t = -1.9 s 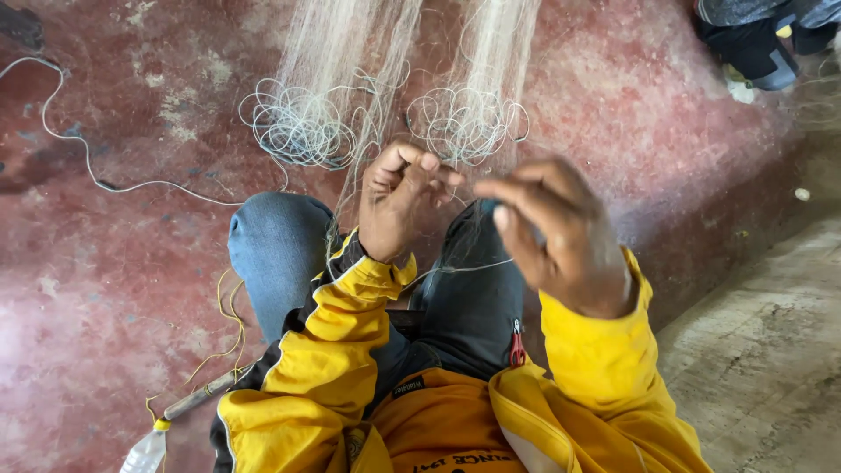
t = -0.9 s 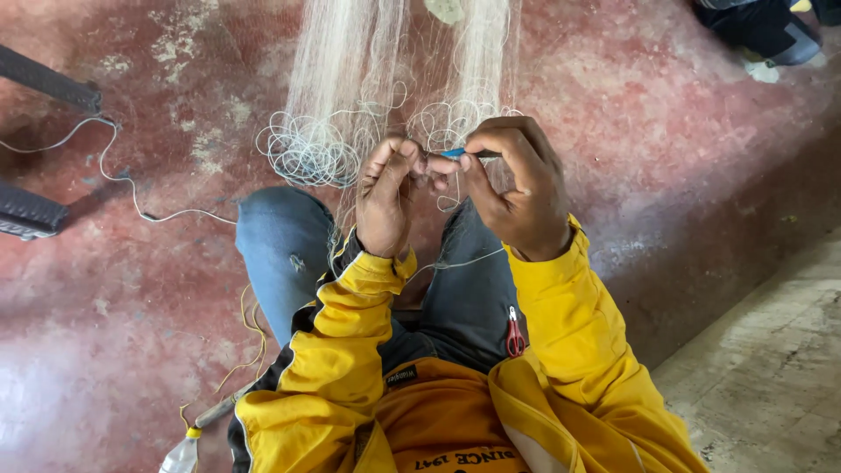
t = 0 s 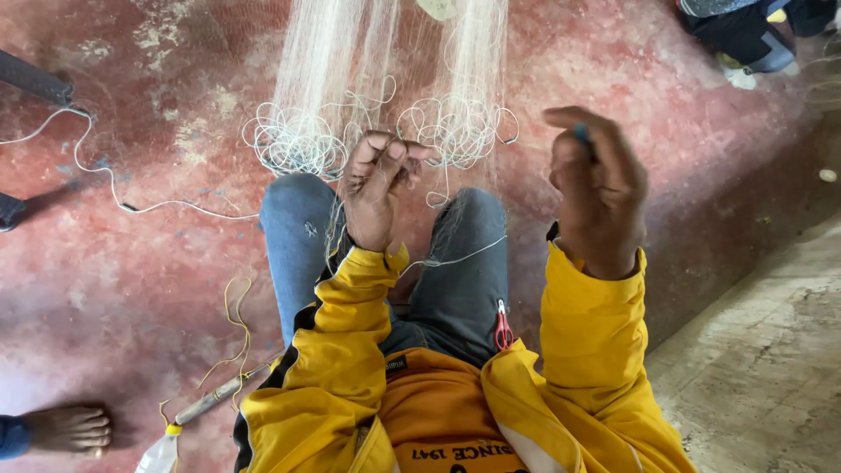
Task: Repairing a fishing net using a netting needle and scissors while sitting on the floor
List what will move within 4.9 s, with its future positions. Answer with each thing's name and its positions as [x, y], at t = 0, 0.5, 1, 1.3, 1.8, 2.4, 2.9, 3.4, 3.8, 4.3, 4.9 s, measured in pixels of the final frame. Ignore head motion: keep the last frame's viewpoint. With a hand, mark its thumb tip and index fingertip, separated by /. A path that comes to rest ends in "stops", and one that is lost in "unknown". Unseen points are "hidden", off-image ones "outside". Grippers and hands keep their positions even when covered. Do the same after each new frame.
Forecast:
blue netting needle: [582, 137] [541, 174] [516, 248] [450, 276] [474, 172] [447, 159] [533, 176] [509, 172] [538, 176] [543, 189] [551, 187]
white fishing net: [328, 92] [322, 91] [321, 87] [322, 86] [325, 85] [323, 82] [313, 83] [312, 82] [315, 82] stops
left hand: [393, 147]/[397, 152] [389, 147]/[389, 155] [396, 155]/[383, 157] [439, 202]/[401, 163] [412, 194]/[394, 164] [399, 164]/[418, 161] [420, 178]/[396, 154] [422, 162]/[391, 149] [428, 160]/[399, 156] [415, 153]/[396, 148] [325, 163]/[385, 126]
right hand: [566, 145]/[552, 118] [512, 171]/[506, 166] [467, 246]/[458, 243] [419, 280]/[406, 259] [460, 174]/[459, 160] [446, 164]/[432, 148] [550, 179]/[529, 168] [483, 184]/[479, 186] [504, 191]/[497, 190] [507, 196]/[499, 201] [526, 195]/[517, 195]

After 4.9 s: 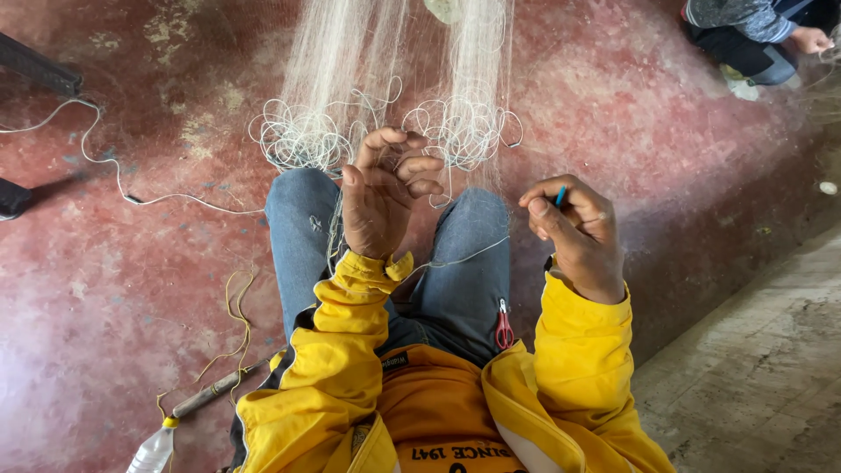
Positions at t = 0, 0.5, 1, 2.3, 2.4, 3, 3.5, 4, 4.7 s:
blue netting needle: [560, 197] [579, 215] [586, 192] [455, 109] [456, 101] [410, 356] [519, 195] [382, 369] [458, 140]
left hand: [338, 167]/[397, 133] [348, 163]/[395, 135] [348, 154]/[377, 145] [404, 170]/[417, 168] [415, 176]/[424, 171] [435, 174]/[398, 167] [354, 159]/[383, 159] [433, 166]/[390, 168] [391, 165]/[388, 169]
right hand: [535, 204]/[526, 203] [571, 223]/[541, 195] [583, 203]/[556, 174] [457, 121]/[452, 89] [449, 114]/[453, 95] [399, 376]/[392, 373] [511, 192]/[512, 178] [393, 360]/[368, 362] [445, 138]/[437, 122]

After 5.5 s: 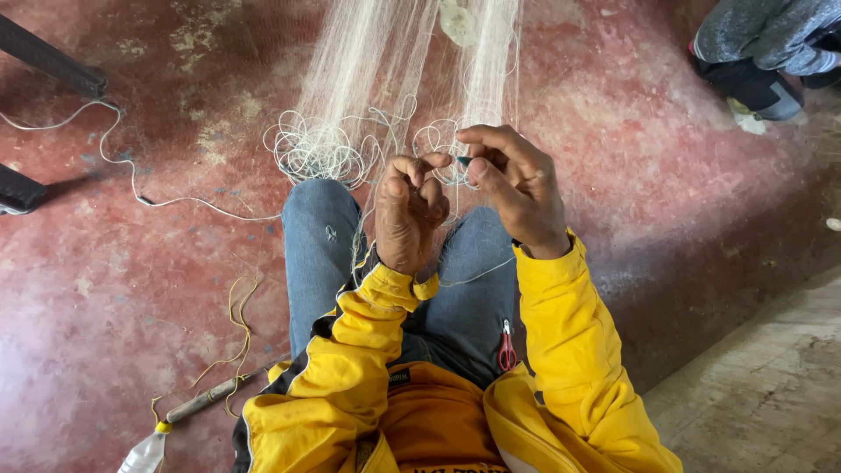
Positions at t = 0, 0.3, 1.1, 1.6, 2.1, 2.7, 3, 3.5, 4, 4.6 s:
blue netting needle: [465, 162] [499, 154] [635, 257] [615, 309] [622, 307] [465, 193] [465, 163] [462, 162] [488, 176] [643, 243]
white fishing net: [350, 95] [349, 96] [349, 104] [346, 108] [348, 108] [347, 111] [346, 110] [348, 111] [341, 113] [347, 118]
left hand: [389, 176]/[413, 181] [430, 178]/[412, 185] [427, 179]/[405, 183] [421, 176]/[400, 183] [432, 175]/[400, 182] [409, 164]/[398, 177] [399, 164]/[411, 180] [406, 155]/[425, 178] [434, 178]/[421, 185] [426, 173]/[403, 184]
right hand: [473, 160]/[460, 141] [519, 155]/[500, 142] [659, 281]/[668, 252] [650, 334]/[631, 305] [658, 321]/[645, 297] [470, 200]/[456, 183] [460, 162]/[454, 150] [474, 161]/[469, 146] [514, 181]/[513, 176] [677, 261]/[692, 243]

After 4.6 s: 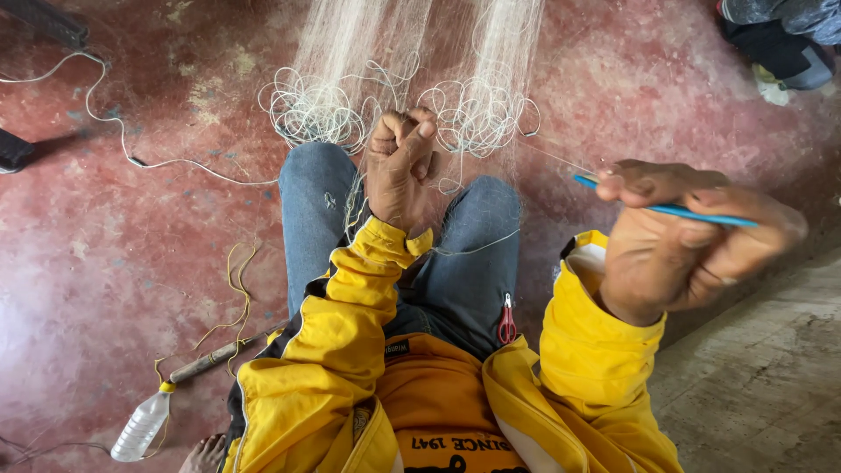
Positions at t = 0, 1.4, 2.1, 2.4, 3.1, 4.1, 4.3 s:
blue netting needle: [664, 209] [553, 257] [513, 241] [519, 235] [470, 138] [477, 332] [454, 340]
white fishing net: [342, 70] [335, 69] [332, 68] [329, 67] [324, 67] [338, 73] [335, 73]
left hand: [427, 134]/[403, 146] [343, 132]/[394, 127] [358, 132]/[374, 133] [366, 131]/[383, 131] [394, 146]/[410, 137] [439, 155]/[425, 145] [455, 168]/[427, 148]
right hand: [703, 229]/[719, 210] [557, 267]/[542, 249] [515, 248]/[505, 235] [522, 244]/[509, 231] [469, 137]/[459, 118] [465, 357]/[442, 339] [436, 360]/[429, 357]

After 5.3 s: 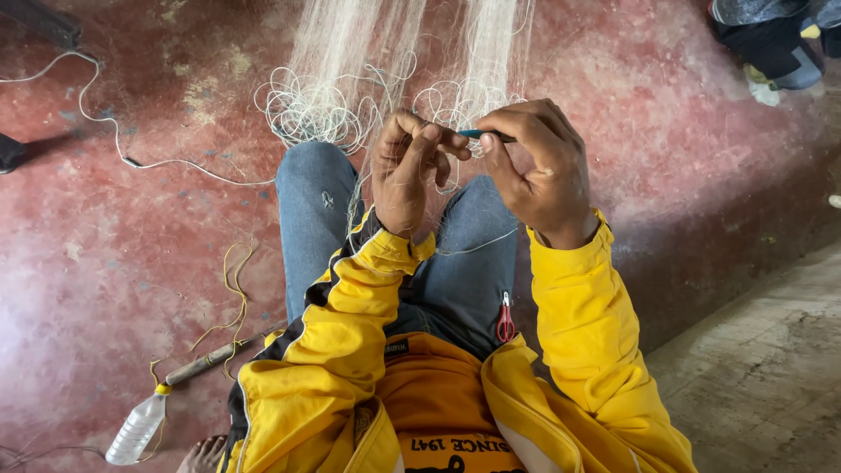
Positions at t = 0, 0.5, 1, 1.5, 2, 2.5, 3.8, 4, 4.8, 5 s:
blue netting needle: [485, 135] [466, 130] [556, 212] [487, 329] [489, 329] [470, 297] [490, 156] [510, 154] [606, 145] [667, 140]
left hand: [429, 128]/[421, 145] [430, 127]/[431, 139] [429, 123]/[425, 135] [448, 124]/[421, 145] [447, 142]/[415, 141] [436, 159]/[415, 139] [390, 131]/[435, 147] [396, 142]/[443, 147] [465, 165]/[447, 144] [466, 166]/[448, 143]
right hand: [492, 131]/[476, 124] [466, 125]/[452, 116] [572, 239]/[561, 225] [510, 363]/[487, 359] [494, 338]/[466, 338] [462, 332]/[439, 327] [487, 161]/[480, 140] [475, 153]/[458, 144] [567, 168]/[571, 162] [629, 162]/[621, 150]

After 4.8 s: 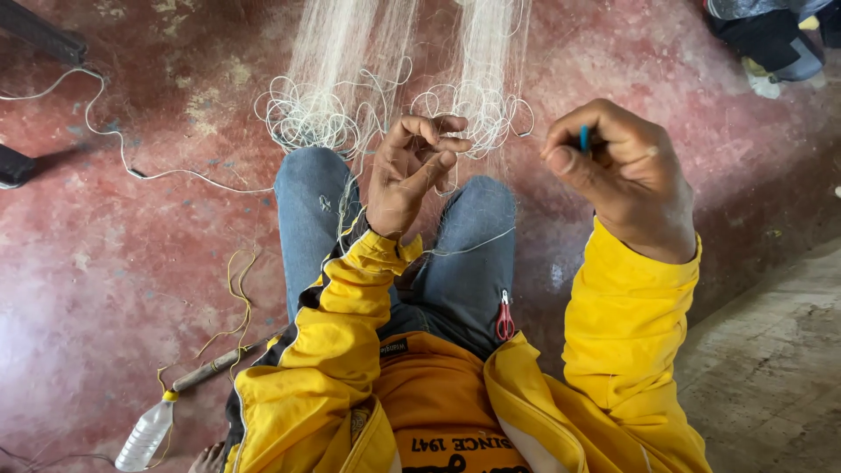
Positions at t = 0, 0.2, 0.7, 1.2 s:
blue netting needle: [583, 138] [639, 131] [740, 171] [615, 275]
left hand: [452, 163]/[433, 144] [454, 164]/[434, 143] [453, 160]/[428, 154] [308, 158]/[385, 107]
right hand: [547, 163]/[551, 156] [604, 154]/[597, 142] [749, 176]/[728, 182] [636, 297]/[595, 248]

